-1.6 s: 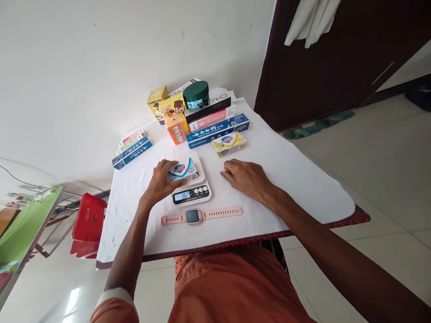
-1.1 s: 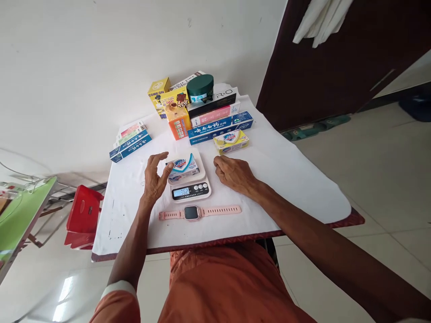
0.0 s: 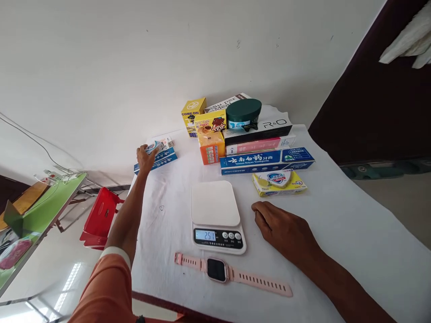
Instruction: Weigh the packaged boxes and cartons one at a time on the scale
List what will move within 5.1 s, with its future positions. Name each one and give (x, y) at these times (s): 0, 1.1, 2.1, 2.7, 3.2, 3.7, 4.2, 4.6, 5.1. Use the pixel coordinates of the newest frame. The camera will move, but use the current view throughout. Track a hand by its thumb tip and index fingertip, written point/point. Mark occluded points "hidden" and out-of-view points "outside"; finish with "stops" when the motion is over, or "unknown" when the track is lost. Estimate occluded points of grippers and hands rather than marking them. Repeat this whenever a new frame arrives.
yellow soap box: (279, 182) (284, 180) (214, 208) (213, 203) (141, 153) (144, 150) (147, 147) stops
small orange box: (211, 145) (211, 145) (211, 145) (211, 145) (211, 145) (211, 145) (211, 145) (214, 145) (193, 158)
left hand: (156, 149)/(150, 146) (286, 195)/(274, 178) (210, 205)/(200, 180) (213, 218)/(207, 195) (144, 157)/(136, 157) unknown

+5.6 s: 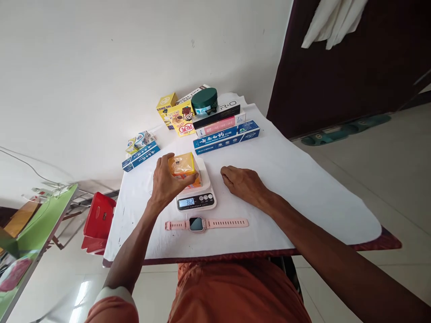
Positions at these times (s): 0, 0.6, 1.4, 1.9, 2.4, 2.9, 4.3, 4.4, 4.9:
small orange box: (185, 170) (182, 172) (137, 167) (140, 167) (136, 163) stops
black and white R&O box: (217, 113) (217, 113) (217, 113) (217, 113) (219, 111) (200, 134) (174, 146) (161, 135) (144, 140)
left hand: (194, 175)/(176, 155) (190, 182)/(172, 150) (139, 167)/(128, 160) (147, 156)/(132, 144) (209, 121)/(201, 119) (187, 145)/(180, 138) (171, 156)/(171, 147) (160, 144)/(160, 134) (142, 147)/(141, 142)

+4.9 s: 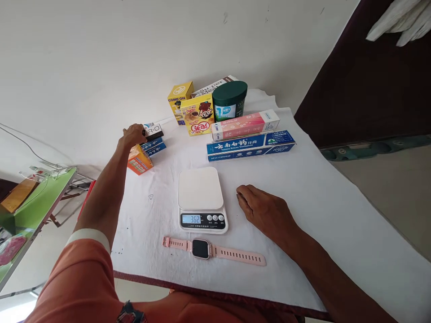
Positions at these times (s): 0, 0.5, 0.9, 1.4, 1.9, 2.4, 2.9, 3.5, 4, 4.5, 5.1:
pink toothpaste box: (245, 125) (245, 125) (245, 125) (242, 124) (215, 153) (199, 188) (202, 187) (143, 129) (146, 133) (140, 134) (140, 134)
blue toothpaste box: (251, 145) (251, 145) (251, 145) (251, 145) (251, 145) (251, 145) (251, 145) (251, 145) (251, 145) (250, 143) (233, 141)
left hand: (145, 142)/(145, 135) (147, 145)/(145, 138) (221, 142)/(219, 132) (233, 133)/(225, 123) (200, 169)/(193, 155) (189, 204)/(182, 176) (197, 202)/(192, 175) (141, 138)/(139, 128) (156, 133)/(147, 114) (241, 157)/(239, 143) (217, 156)/(218, 139)
right hand: (242, 193)/(242, 200) (243, 193)/(241, 198) (243, 193)/(239, 198) (243, 194)/(238, 197) (242, 193)/(238, 194) (243, 193)/(239, 194) (242, 193)/(240, 197) (243, 193)/(241, 197) (243, 193)/(240, 195) stops

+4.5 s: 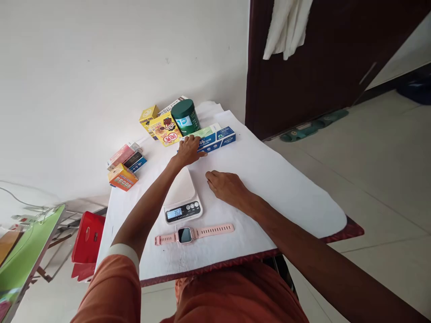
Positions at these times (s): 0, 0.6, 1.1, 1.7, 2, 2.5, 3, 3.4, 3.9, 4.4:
blue toothpaste box: (209, 143) (189, 143) (174, 183) (174, 185) (174, 185) (129, 191) (127, 192) stops
light green toothpaste box: (206, 131) (206, 131) (206, 131) (206, 131) (206, 131) (206, 131) (206, 131) (206, 131) (205, 144) (168, 172)
left hand: (204, 154)/(201, 144) (181, 156)/(178, 144) (168, 193)/(165, 180) (177, 193)/(172, 176) (176, 192)/(171, 180) (133, 194)/(129, 185) (146, 180)/(143, 169) (201, 146)/(200, 135) (209, 147)/(203, 140) (171, 183)/(167, 169)

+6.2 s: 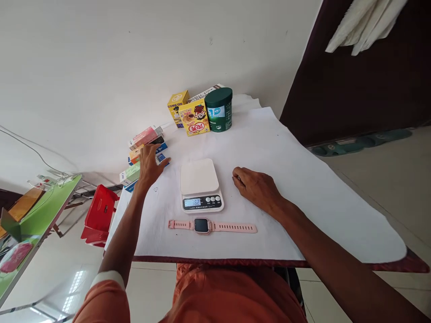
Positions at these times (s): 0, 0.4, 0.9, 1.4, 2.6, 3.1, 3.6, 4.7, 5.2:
light green toothpaste box: (137, 170) (130, 180) stops
yellow chocolate snack box: (195, 118) (195, 116) (192, 114) (190, 168) (160, 163) (141, 173) stops
dark green canister: (219, 109) (219, 109) (219, 109) (219, 109) (219, 109) (219, 109) (219, 109) (220, 117) (196, 163)
left hand: (168, 159)/(162, 146) (201, 122)/(194, 100) (192, 120)/(186, 108) (192, 166)/(185, 149) (157, 168)/(147, 155) (138, 174)/(129, 164) (162, 183)/(154, 167) (178, 180)/(175, 170) unknown
right hand: (237, 177)/(235, 181) (238, 177)/(235, 182) (239, 179)/(236, 182) (238, 179)/(236, 182) (237, 180)/(236, 183) (236, 180)/(236, 184) (227, 159)/(236, 150) (210, 122)/(229, 105) (189, 176)/(198, 156)

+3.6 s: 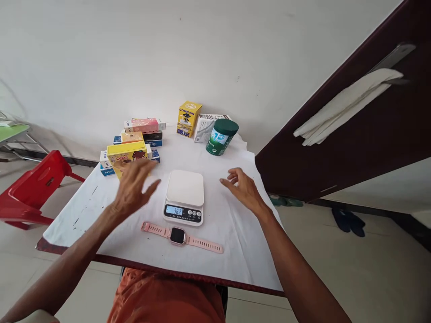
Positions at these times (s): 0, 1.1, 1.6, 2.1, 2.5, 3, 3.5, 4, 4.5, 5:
dark green canister: (221, 136) (225, 140) (203, 173) (191, 175) (190, 176) (191, 165) (168, 140) stops
left hand: (159, 179)/(156, 159) (172, 181)/(166, 168) unknown
right hand: (220, 179)/(227, 174) (215, 140)/(235, 133) (192, 183)/(202, 167) (181, 189)/(196, 162) (208, 187)/(219, 162) (180, 169)/(192, 153) (157, 144)/(173, 130) (208, 124)/(233, 107) (207, 137)/(213, 118) (208, 135)/(215, 120)

